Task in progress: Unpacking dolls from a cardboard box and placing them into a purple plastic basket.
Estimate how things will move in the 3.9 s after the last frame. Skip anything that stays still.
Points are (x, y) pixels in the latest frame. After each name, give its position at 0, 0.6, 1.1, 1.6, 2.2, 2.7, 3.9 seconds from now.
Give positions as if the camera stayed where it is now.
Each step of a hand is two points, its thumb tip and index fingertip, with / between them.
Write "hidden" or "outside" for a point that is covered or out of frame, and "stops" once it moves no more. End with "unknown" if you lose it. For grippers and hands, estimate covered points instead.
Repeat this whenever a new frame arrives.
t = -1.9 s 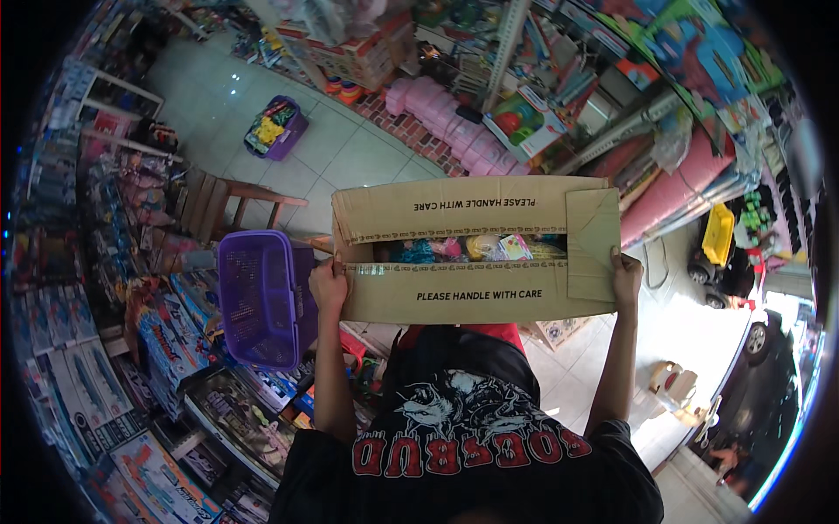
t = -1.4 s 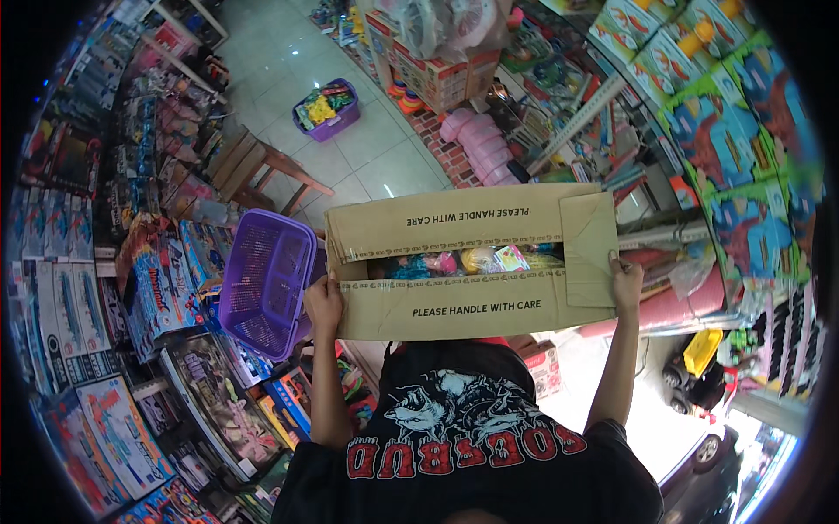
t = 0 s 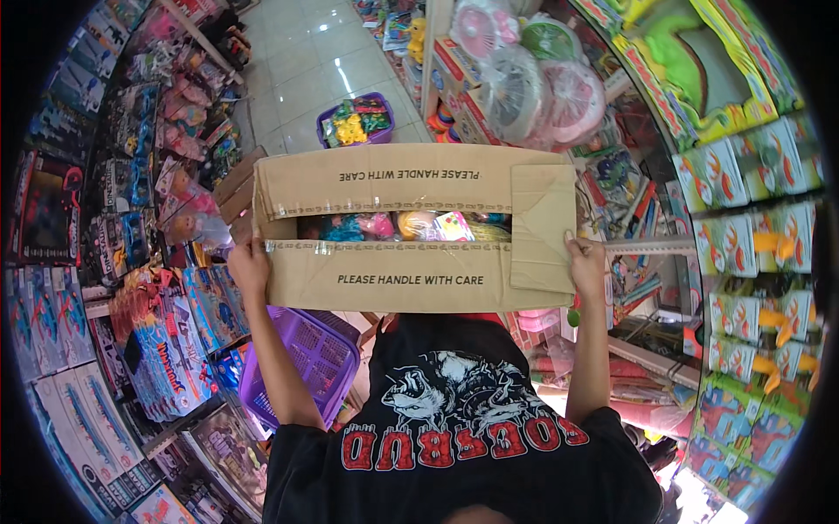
cardboard box: (414, 229) (316, 249) (342, 343) (290, 263) (307, 252) (305, 272) (330, 311)
bagged doll in turquoise dress: (345, 229) (262, 259) (281, 322) (254, 278) (270, 290) stops
bagged doll in yellow dress: (456, 228) (346, 243) (377, 360) (314, 243) (361, 236) stops
left hand: (258, 234)/(256, 237) (188, 284)/(191, 286) (200, 335)/(204, 334) (199, 337)/(207, 341) (247, 340)/(228, 330) (243, 365)/(232, 369) (329, 396)/(303, 387)
right hand: (568, 234)/(568, 252) (489, 223)/(498, 245) (538, 319)/(544, 333) (481, 142)/(496, 154) (473, 131)/(470, 102) (389, 224)/(389, 203) (441, 320)/(426, 299)

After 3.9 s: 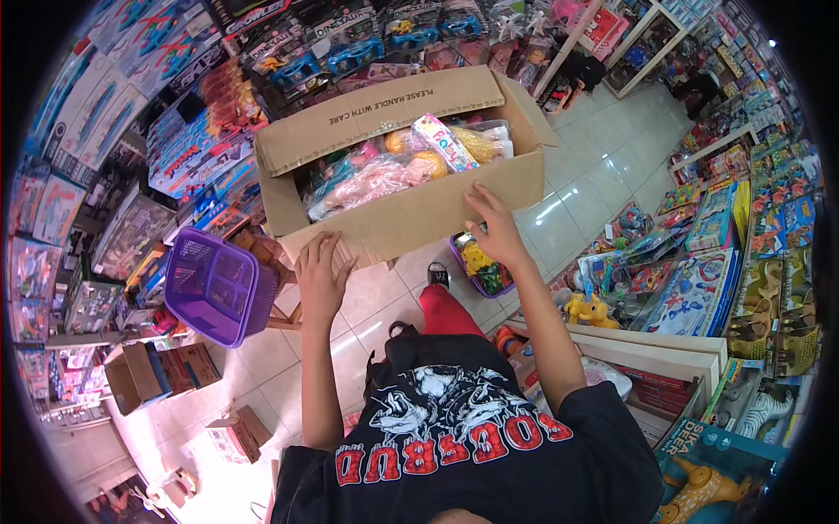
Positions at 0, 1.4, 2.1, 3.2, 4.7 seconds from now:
left hand: (354, 261)/(338, 238) (303, 148)/(279, 127) (296, 205)/(285, 186) (293, 218)/(275, 192) (407, 151)/(397, 133)
right hand: (474, 223)/(470, 196) (464, 86)/(469, 57) (363, 167)/(354, 149) (318, 179)/(316, 172) (477, 143)/(472, 132)

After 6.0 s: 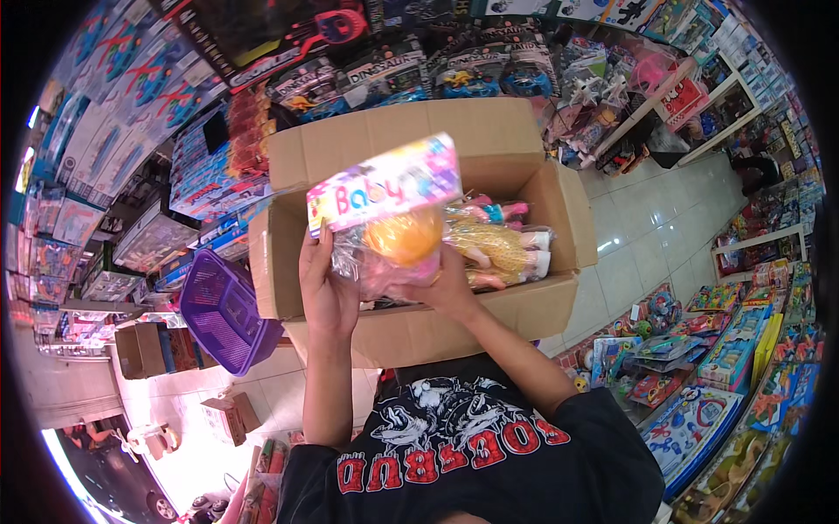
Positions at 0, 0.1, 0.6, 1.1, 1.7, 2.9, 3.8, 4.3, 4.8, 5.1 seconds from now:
bagged doll in pink dress: (393, 249) (381, 244) (358, 281) (339, 326) (279, 365) (223, 314) (225, 322) stops
left hand: (318, 234)/(329, 211) (289, 239)/(300, 217) (284, 293)/(302, 274) (284, 330)/(289, 310) (212, 344)/(238, 340) (215, 314)/(198, 298) (282, 407)/(283, 413) (300, 370)/(301, 368) (292, 280)/(294, 268) (362, 277)/(360, 259)
right hand: (399, 291)/(410, 238) (403, 280)/(418, 230) (383, 308)/(367, 291) (374, 354)/(357, 331) (332, 373)/(355, 338) (252, 341)/(249, 320) (403, 411)/(406, 412) (445, 393)/(444, 394) (420, 276)/(423, 265) (397, 256)/(411, 245)

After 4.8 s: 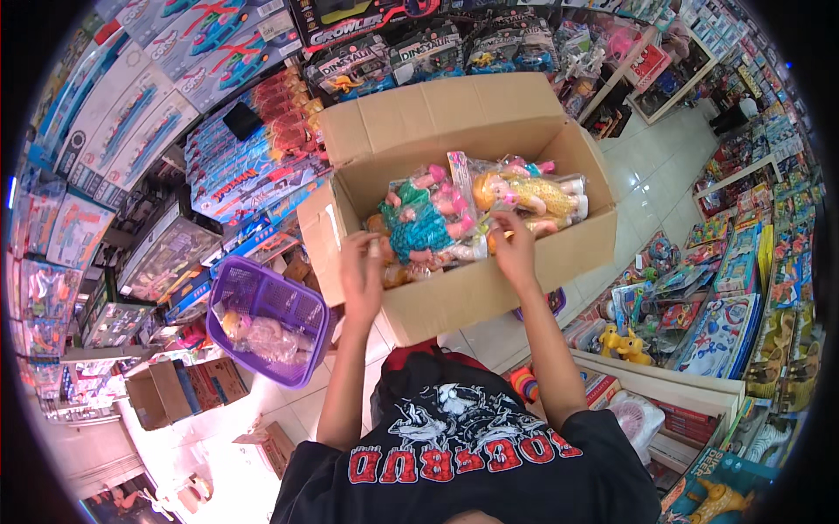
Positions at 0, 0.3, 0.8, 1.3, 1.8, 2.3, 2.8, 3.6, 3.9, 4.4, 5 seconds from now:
bagged doll in turquoise dress: (419, 231) (416, 227) (418, 234) (446, 228) (476, 254) (377, 347) (383, 342) (293, 346) (243, 343) (270, 316) (290, 310)
left hand: (380, 251)/(378, 239) (438, 243)/(424, 231) (426, 225)/(438, 229) (463, 298)/(449, 277) (481, 375)/(476, 346) (368, 388)/(361, 365) (365, 401)/(365, 376) (283, 364)/(283, 366) (246, 360)/(240, 352) (270, 333)/(262, 321) (273, 331)/(268, 316)
right hand: (498, 228)/(497, 219) (459, 222)/(465, 212) (452, 245)/(450, 224) (509, 276)/(498, 255) (482, 310)/(482, 267) (408, 393)/(398, 363) (385, 382)/(398, 327) (298, 376)/(301, 322) (255, 364)/(242, 330) (279, 327)/(273, 303) (310, 339)/(307, 313)

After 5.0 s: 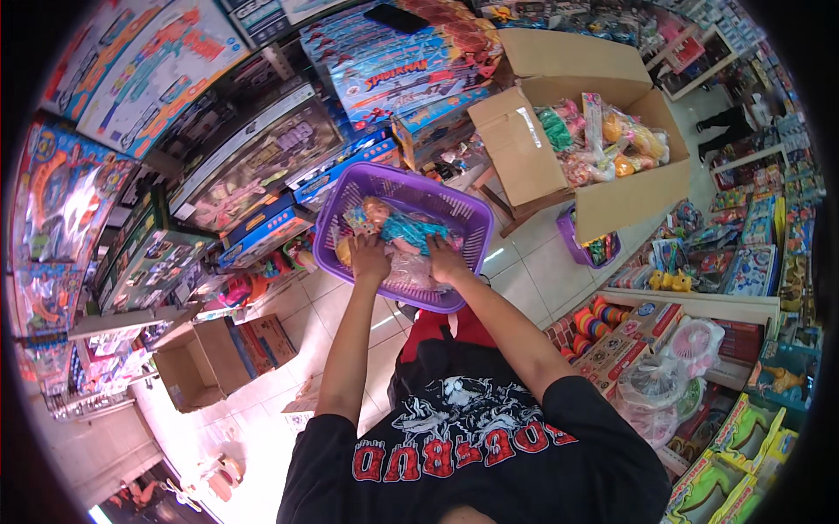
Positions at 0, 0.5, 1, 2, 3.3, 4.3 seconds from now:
bagged doll in yellow dress: (637, 138) (637, 138) (637, 138) (637, 138) (652, 126) (620, 317)
left hand: (391, 256)/(382, 240) (358, 309)/(359, 307) (453, 375)/(453, 375) (482, 307)/(478, 310) (641, 183)/(634, 174) (613, 337)/(595, 330)
right hand: (434, 263)/(430, 235) (504, 268)/(502, 263) (584, 343)/(584, 341) (607, 293)/(606, 297) (663, 133)/(658, 120) (629, 292)/(612, 289)

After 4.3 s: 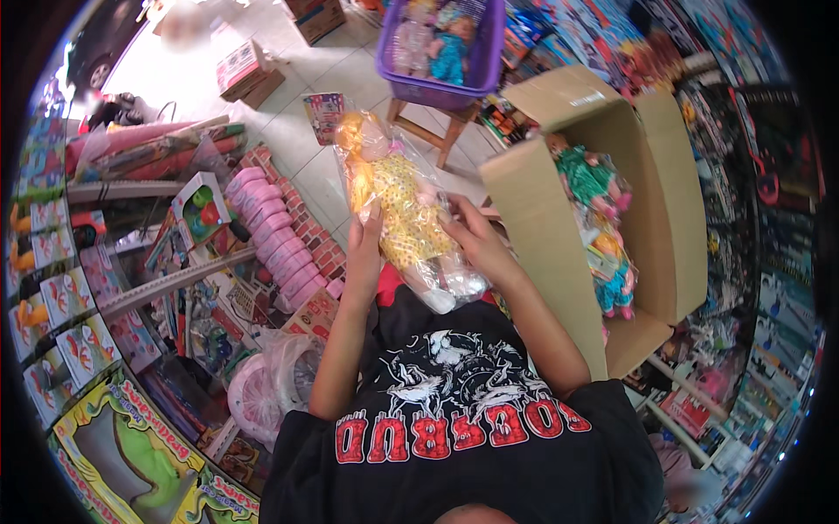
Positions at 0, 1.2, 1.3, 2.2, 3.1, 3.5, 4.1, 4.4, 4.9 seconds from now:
bagged doll in yellow dress: (404, 212) (315, 81) (347, 46) (465, 46) stops
left hand: (373, 211)/(379, 197) (316, 135)/(301, 105) (340, 102)/(331, 68) (454, 69)/(454, 54) (435, 66)/(442, 55) (371, 91)/(375, 87) (343, 262)/(345, 264) (341, 261)/(344, 265) (363, 240)/(364, 242)
right hand: (442, 215)/(441, 200) (309, 100)/(328, 84) (335, 63)/(350, 56) (460, 56)/(481, 36) (461, 61)/(477, 39) (402, 58)/(400, 47) (440, 197)/(444, 200) (476, 277)/(483, 283) (497, 329)/(496, 329)

